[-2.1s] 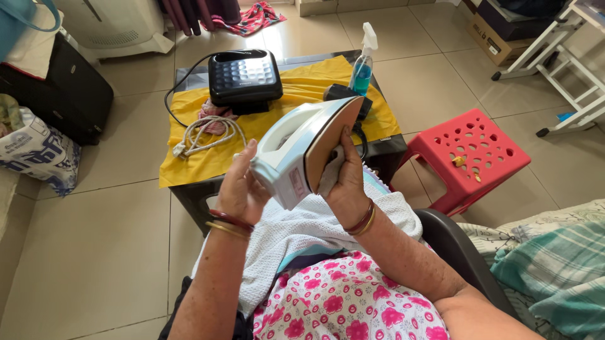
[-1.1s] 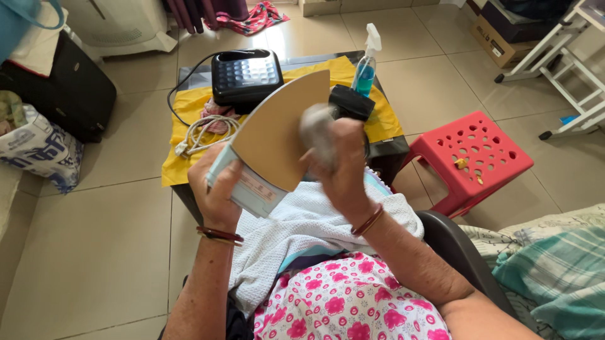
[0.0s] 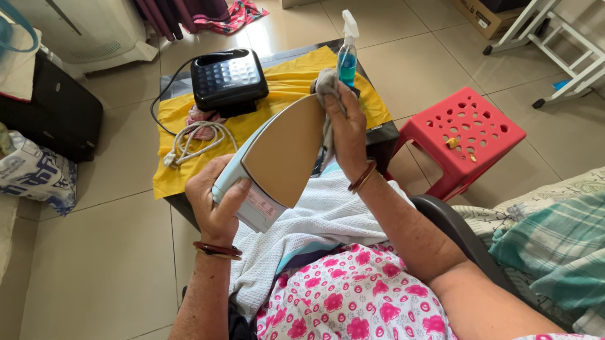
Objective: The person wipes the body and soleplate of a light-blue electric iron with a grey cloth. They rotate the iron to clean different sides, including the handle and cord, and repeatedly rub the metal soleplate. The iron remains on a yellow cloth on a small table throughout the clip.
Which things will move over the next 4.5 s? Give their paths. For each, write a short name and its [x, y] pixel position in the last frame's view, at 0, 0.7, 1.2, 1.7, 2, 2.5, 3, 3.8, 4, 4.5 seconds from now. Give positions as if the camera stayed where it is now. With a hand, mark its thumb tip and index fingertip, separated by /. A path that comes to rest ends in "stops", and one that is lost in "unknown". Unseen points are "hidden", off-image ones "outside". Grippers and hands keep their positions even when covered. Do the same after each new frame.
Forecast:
light-blue and white electric iron: [274, 159] [280, 147] [305, 139] [292, 155] [270, 164] [257, 181] [250, 173] [262, 195] [259, 179] [261, 184]
grey wiping cloth: [327, 94] hidden hidden [331, 118] [313, 142] [263, 163] [244, 197] [253, 162] [247, 206] [232, 217]
left hand: [244, 182]/[243, 159] [282, 200]/[269, 159] [294, 200]/[291, 151] [249, 148]/[274, 142] [233, 143]/[251, 140] [233, 143]/[259, 166] [218, 141]/[250, 162] [230, 148]/[257, 149] [222, 144]/[255, 152] [236, 145]/[266, 164]
right hand: [327, 100]/[324, 85] [358, 114]/[306, 109] [337, 116]/[327, 104] [296, 169]/[328, 129] [307, 184]/[314, 145] [262, 170]/[259, 155] [253, 214]/[250, 199] [247, 160]/[249, 148] [250, 222]/[247, 207] [242, 226]/[239, 213]

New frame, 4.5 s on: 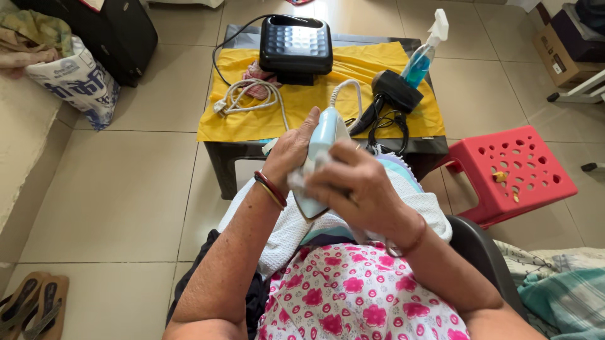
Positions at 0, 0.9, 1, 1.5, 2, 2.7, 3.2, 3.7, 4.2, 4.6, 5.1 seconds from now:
light-blue and white electric iron: [321, 156] [323, 143] [316, 151] [311, 142] [316, 146] [313, 144] [326, 148] [324, 151] [317, 149] [320, 149] [324, 153]
grey wiping cloth: [304, 178] [305, 191] [330, 168] [350, 151] [371, 142] [375, 144] [390, 134] [386, 147] [353, 165] [379, 143] [368, 134]
left hand: [312, 110]/[330, 139] [296, 94]/[328, 113] [293, 93]/[326, 114] [276, 87]/[320, 109] [278, 88]/[320, 108] [273, 88]/[319, 108] [281, 93]/[324, 118] [282, 100]/[324, 123] [283, 98]/[325, 123] [286, 99]/[325, 121] [294, 101]/[331, 124]
right hand: [310, 189]/[313, 176] [310, 205]/[312, 189] [322, 181]/[327, 166] [334, 153]/[340, 141] [354, 124]/[360, 117] [366, 128]/[372, 124] [387, 115]/[387, 115] [374, 130]/[380, 126] [345, 166]/[353, 156] [366, 131]/[373, 126] [361, 135]/[366, 127]

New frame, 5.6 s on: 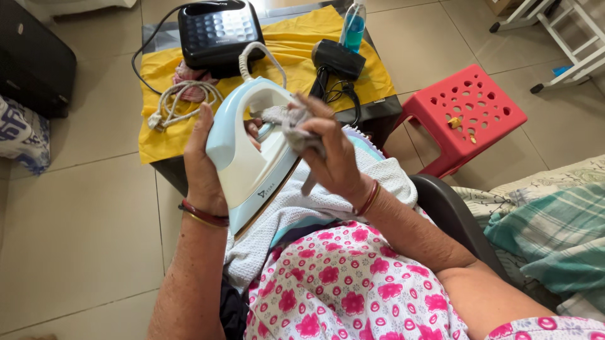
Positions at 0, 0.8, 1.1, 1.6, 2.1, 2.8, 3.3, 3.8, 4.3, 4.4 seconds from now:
light-blue and white electric iron: [251, 153] [260, 159] [266, 159] [257, 152] [261, 166] [264, 166] [266, 163] [272, 180] [262, 166] [260, 164]
grey wiping cloth: [298, 130] [287, 143] [301, 116] [308, 122] [278, 173] [279, 121] [250, 154] [286, 132] [265, 173] [270, 174]
left hand: [200, 103]/[252, 116] [221, 112]/[259, 111] [223, 115]/[269, 113] [205, 105]/[260, 107] [227, 107]/[260, 114] [228, 115]/[263, 113] [231, 115]/[264, 122] [221, 114]/[286, 143] [210, 115]/[265, 152] [207, 114]/[261, 153]
right hand: [297, 142]/[303, 123] [288, 160]/[270, 149] [307, 120]/[294, 117] [309, 121]/[300, 116] [253, 141]/[239, 134] [271, 107]/[254, 95] [257, 185]/[230, 177] [287, 119]/[268, 108] [275, 209]/[250, 204] [281, 212]/[258, 208]

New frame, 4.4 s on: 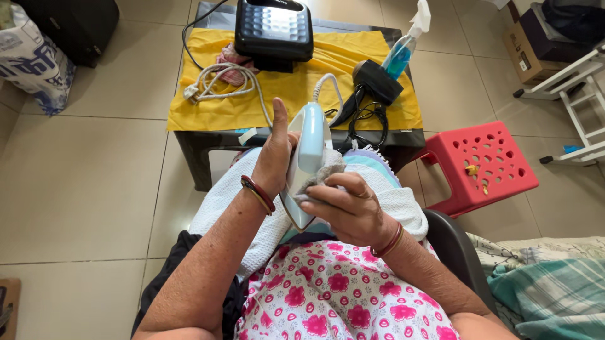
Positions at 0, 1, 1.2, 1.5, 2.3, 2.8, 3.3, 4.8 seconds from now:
light-blue and white electric iron: [306, 162] [292, 155] [293, 151] [300, 150] [299, 146] [294, 146] [303, 151] [311, 153]
grey wiping cloth: [323, 173] [299, 163] [310, 183] [347, 146] [347, 159] [331, 159] [368, 138] [365, 156]
left hand: [274, 103]/[308, 153] [298, 119]/[302, 139] [291, 120]/[300, 130] [275, 118]/[301, 123] [273, 113]/[301, 119] [263, 113]/[294, 116] [265, 116]/[303, 129] [286, 157]/[304, 141]
right hand: [323, 211]/[307, 201] [305, 182]/[293, 174] [306, 208]/[302, 195] [347, 137]/[346, 127] [346, 138]/[340, 130] [317, 178]/[317, 164] [367, 121]/[365, 112] [360, 133]/[370, 107]

